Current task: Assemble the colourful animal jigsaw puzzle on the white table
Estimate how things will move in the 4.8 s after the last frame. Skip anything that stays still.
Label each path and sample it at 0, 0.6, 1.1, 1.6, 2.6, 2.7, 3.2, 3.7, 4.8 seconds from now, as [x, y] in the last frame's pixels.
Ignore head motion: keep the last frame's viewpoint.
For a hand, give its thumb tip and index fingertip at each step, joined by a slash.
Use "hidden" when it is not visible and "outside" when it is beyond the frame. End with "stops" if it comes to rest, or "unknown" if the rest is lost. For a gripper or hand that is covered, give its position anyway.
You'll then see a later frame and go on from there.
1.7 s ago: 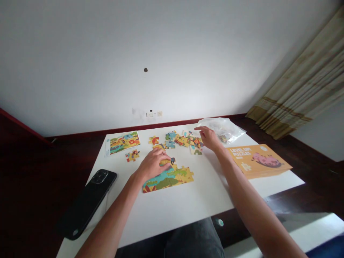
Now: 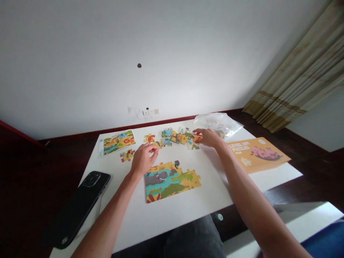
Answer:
red and orange puzzle piece: [197, 138] [204, 140] stops
yellow patterned puzzle piece: hidden [163, 150] [155, 160] [157, 161] [158, 160] stops
yellow and orange puzzle piece: hidden hidden hidden hidden hidden hidden [181, 139] [182, 137] [161, 158]
left hand: [156, 149]/[158, 152] [147, 152]/[157, 147] [151, 151]/[155, 151] [158, 157]/[158, 155] [158, 157]/[159, 154] [158, 156]/[160, 154] [156, 152]/[158, 151] [153, 149]/[154, 149] [153, 158]/[154, 157]
right hand: [197, 141]/[192, 133] [166, 155]/[162, 142] [162, 161]/[157, 156] [164, 159]/[158, 156] [163, 159]/[160, 156] [163, 159]/[160, 156] [180, 137]/[176, 135] [178, 141]/[177, 135] [162, 160]/[159, 157]

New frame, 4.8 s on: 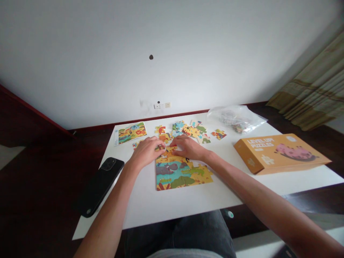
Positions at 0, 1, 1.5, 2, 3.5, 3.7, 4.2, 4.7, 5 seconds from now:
orange lion puzzle piece: [164, 138] [164, 138] [164, 138] [164, 138] [164, 138] [163, 139] [162, 139] [167, 139] [175, 142]
left hand: [164, 149]/[165, 149] [161, 153]/[164, 155] [161, 154]/[164, 155] [161, 154]/[164, 154] [163, 146]/[164, 140] [161, 145]/[162, 141] [157, 143]/[159, 136] [161, 139]/[162, 131] [169, 144]/[172, 136]
right hand: [173, 152]/[169, 148] [173, 154]/[169, 148] [174, 153]/[170, 148] [173, 153]/[169, 151] [182, 139]/[177, 137] [186, 135]/[181, 133] [187, 135]/[182, 133] [178, 138]/[174, 132] [177, 142]/[173, 133]

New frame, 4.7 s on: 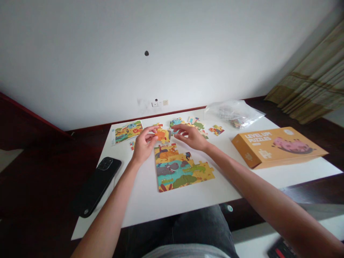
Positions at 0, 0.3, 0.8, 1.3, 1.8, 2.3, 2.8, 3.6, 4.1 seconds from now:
orange lion puzzle piece: [163, 136] [171, 139] [214, 115] hidden hidden hidden hidden hidden hidden
yellow spotted puzzle piece: hidden hidden [194, 128] [193, 127] [197, 124] [208, 124] [208, 124] [208, 124] hidden
red and blue puzzle piece: hidden hidden hidden hidden [187, 128] [188, 127] [176, 135] [177, 139] [196, 135]
left hand: [158, 137]/[159, 129] [166, 142]/[169, 134] [178, 162]/[180, 154] [173, 162]/[176, 154] [172, 159]/[176, 154] [172, 158]/[176, 154] [166, 147]/[170, 141] [167, 148]/[168, 145] [168, 149]/[170, 149]
right hand: [175, 135]/[171, 129] [174, 139]/[169, 131] [218, 115]/[213, 109] [190, 128]/[189, 121] [193, 125]/[192, 117] [184, 133]/[185, 121] [180, 145]/[173, 125] [181, 134]/[177, 132] [197, 125]/[195, 127]

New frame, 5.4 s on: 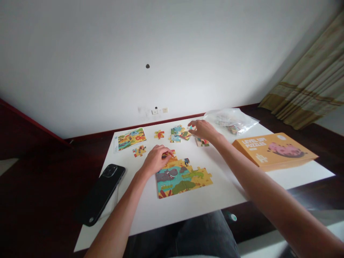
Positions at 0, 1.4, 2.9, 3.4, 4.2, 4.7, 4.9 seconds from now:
yellow and purple puzzle piece: [139, 151] [139, 151] [139, 151] [139, 151] [154, 136] [183, 150] [180, 152]
light blue puzzle piece: [192, 130] [189, 119] hidden hidden hidden hidden hidden
blue elephant puzzle piece: [175, 137] [175, 137] [157, 142] hidden hidden [157, 141] [157, 141]
left hand: [169, 155]/[172, 156] [169, 154]/[171, 155] [174, 152]/[172, 143] [184, 167]/[181, 153] [165, 153]/[173, 151] [171, 154]/[173, 154] [171, 153]/[172, 153]
right hand: [191, 130]/[189, 126] [188, 122]/[188, 121] [181, 130]/[181, 126] [147, 154]/[141, 150] [157, 136]/[155, 135] [182, 147]/[182, 144] [179, 151]/[175, 147]

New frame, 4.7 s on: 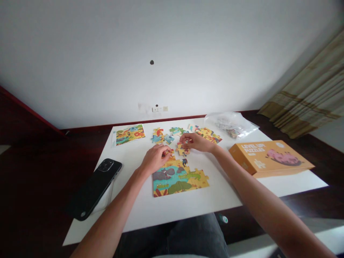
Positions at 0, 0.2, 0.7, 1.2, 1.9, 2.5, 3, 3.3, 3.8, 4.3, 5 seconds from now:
yellow and purple puzzle piece: [183, 149] [179, 151] [181, 155] [181, 156] [180, 153] stops
green foliage puzzle piece: hidden hidden hidden hidden hidden hidden [189, 136] [189, 135] [188, 132] [181, 135] [179, 139]
left hand: [170, 153]/[171, 153] [170, 152]/[171, 152] [170, 152]/[170, 151] [159, 141]/[161, 147] [155, 120]/[153, 118] [159, 138]/[159, 132] [159, 139]/[162, 129] [168, 139]/[167, 129] [167, 134]/[167, 126] [157, 141]/[161, 134] [157, 140]/[162, 132]
right hand: [182, 146]/[181, 143] [178, 150]/[174, 146] [179, 151]/[175, 149] [176, 149]/[173, 147] [179, 144]/[174, 144] [187, 134]/[183, 129] [191, 130]/[189, 125] [189, 140]/[188, 130] [190, 132]/[190, 129] [183, 136]/[184, 132] [180, 136]/[180, 134]

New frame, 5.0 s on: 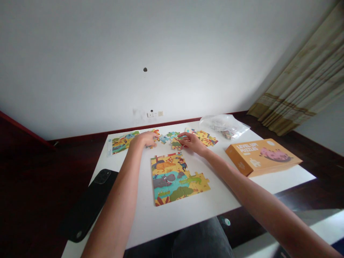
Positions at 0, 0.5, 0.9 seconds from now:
green foliage puzzle piece: [177, 144] [178, 144] [187, 142]
right hand: [178, 141]/[178, 138] [180, 139]/[178, 138] [186, 140]/[182, 134]

